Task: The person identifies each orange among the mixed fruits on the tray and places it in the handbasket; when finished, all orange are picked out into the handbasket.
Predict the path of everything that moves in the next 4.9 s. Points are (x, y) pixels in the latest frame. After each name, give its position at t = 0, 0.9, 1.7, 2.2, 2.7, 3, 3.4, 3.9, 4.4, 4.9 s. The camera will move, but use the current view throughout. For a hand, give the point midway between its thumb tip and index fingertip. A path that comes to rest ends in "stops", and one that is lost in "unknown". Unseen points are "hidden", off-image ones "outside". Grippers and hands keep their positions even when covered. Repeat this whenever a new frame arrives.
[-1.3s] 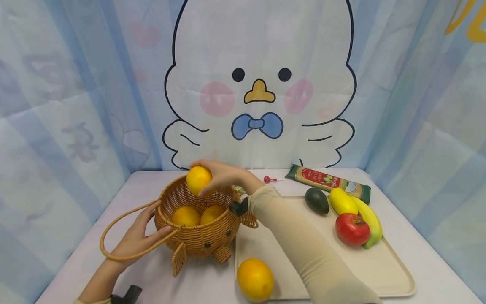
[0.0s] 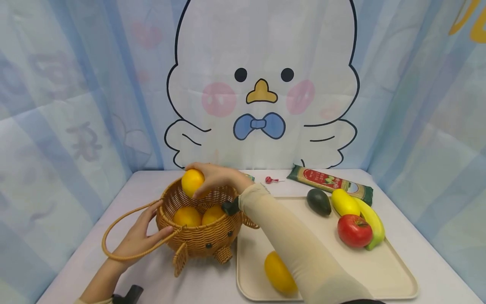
orange: (193, 182) (192, 187) (192, 195) (196, 198) (199, 200) (200, 203) (200, 203) (207, 201) stops
right hand: (191, 182) (190, 188) (190, 196) (195, 198) (197, 198) (201, 199) (201, 199) (199, 196) (196, 183) (210, 170)

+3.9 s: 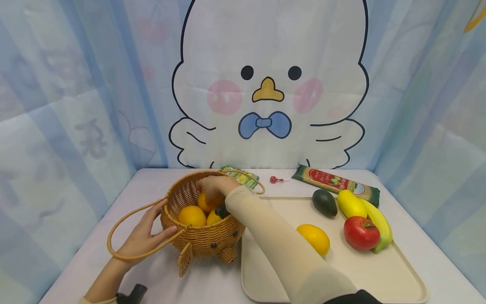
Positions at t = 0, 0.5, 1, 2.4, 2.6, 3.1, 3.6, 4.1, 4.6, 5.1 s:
right hand: (204, 195) (201, 182) (216, 169) (320, 152) (325, 154) (327, 167) (327, 182) (325, 191) (320, 207) (315, 221)

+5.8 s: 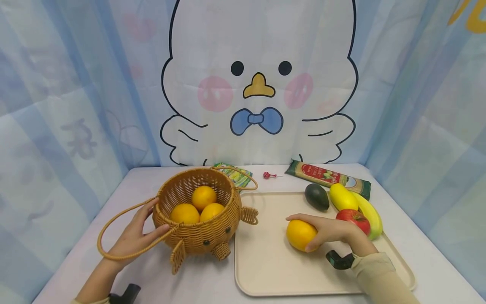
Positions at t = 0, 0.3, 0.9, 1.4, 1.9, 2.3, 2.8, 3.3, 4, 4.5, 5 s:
orange: (302, 235) (302, 235) (302, 234) (306, 210) (305, 204) (301, 200) (295, 199) (285, 192) (274, 188) (263, 184) (253, 184)
right hand: (296, 232) (297, 232) (297, 230) (300, 210) (299, 202) (295, 198) (289, 197) (280, 192) (269, 187) (258, 183) (247, 183)

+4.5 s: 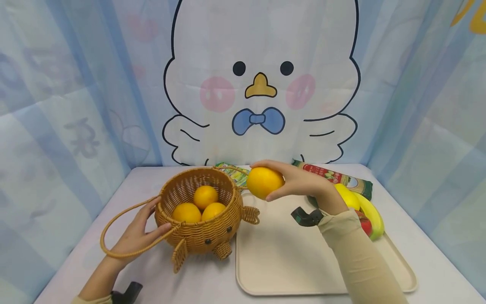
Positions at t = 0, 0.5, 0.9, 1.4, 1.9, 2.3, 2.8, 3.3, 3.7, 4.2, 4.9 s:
orange: (264, 183) (254, 183) (239, 182) (231, 180) (225, 180) (223, 179) (218, 178) (213, 177) (206, 176) (193, 174) (195, 178)
right hand: (259, 183) (248, 183) (234, 183) (226, 182) (222, 180) (220, 180) (214, 178) (209, 177) (202, 176) (189, 175) (192, 179)

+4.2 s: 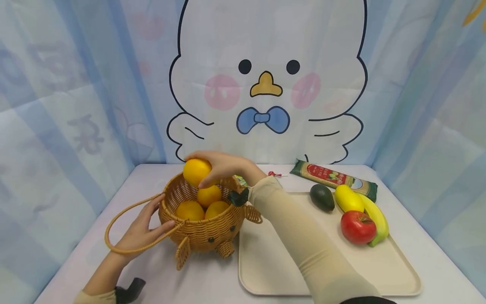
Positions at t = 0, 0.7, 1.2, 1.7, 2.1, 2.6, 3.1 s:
orange: (197, 172) (199, 177) (199, 193) (196, 207) (195, 209) (194, 210) hidden
right hand: (194, 173) (197, 178) (195, 195) (190, 212) (189, 215) (193, 218) unknown

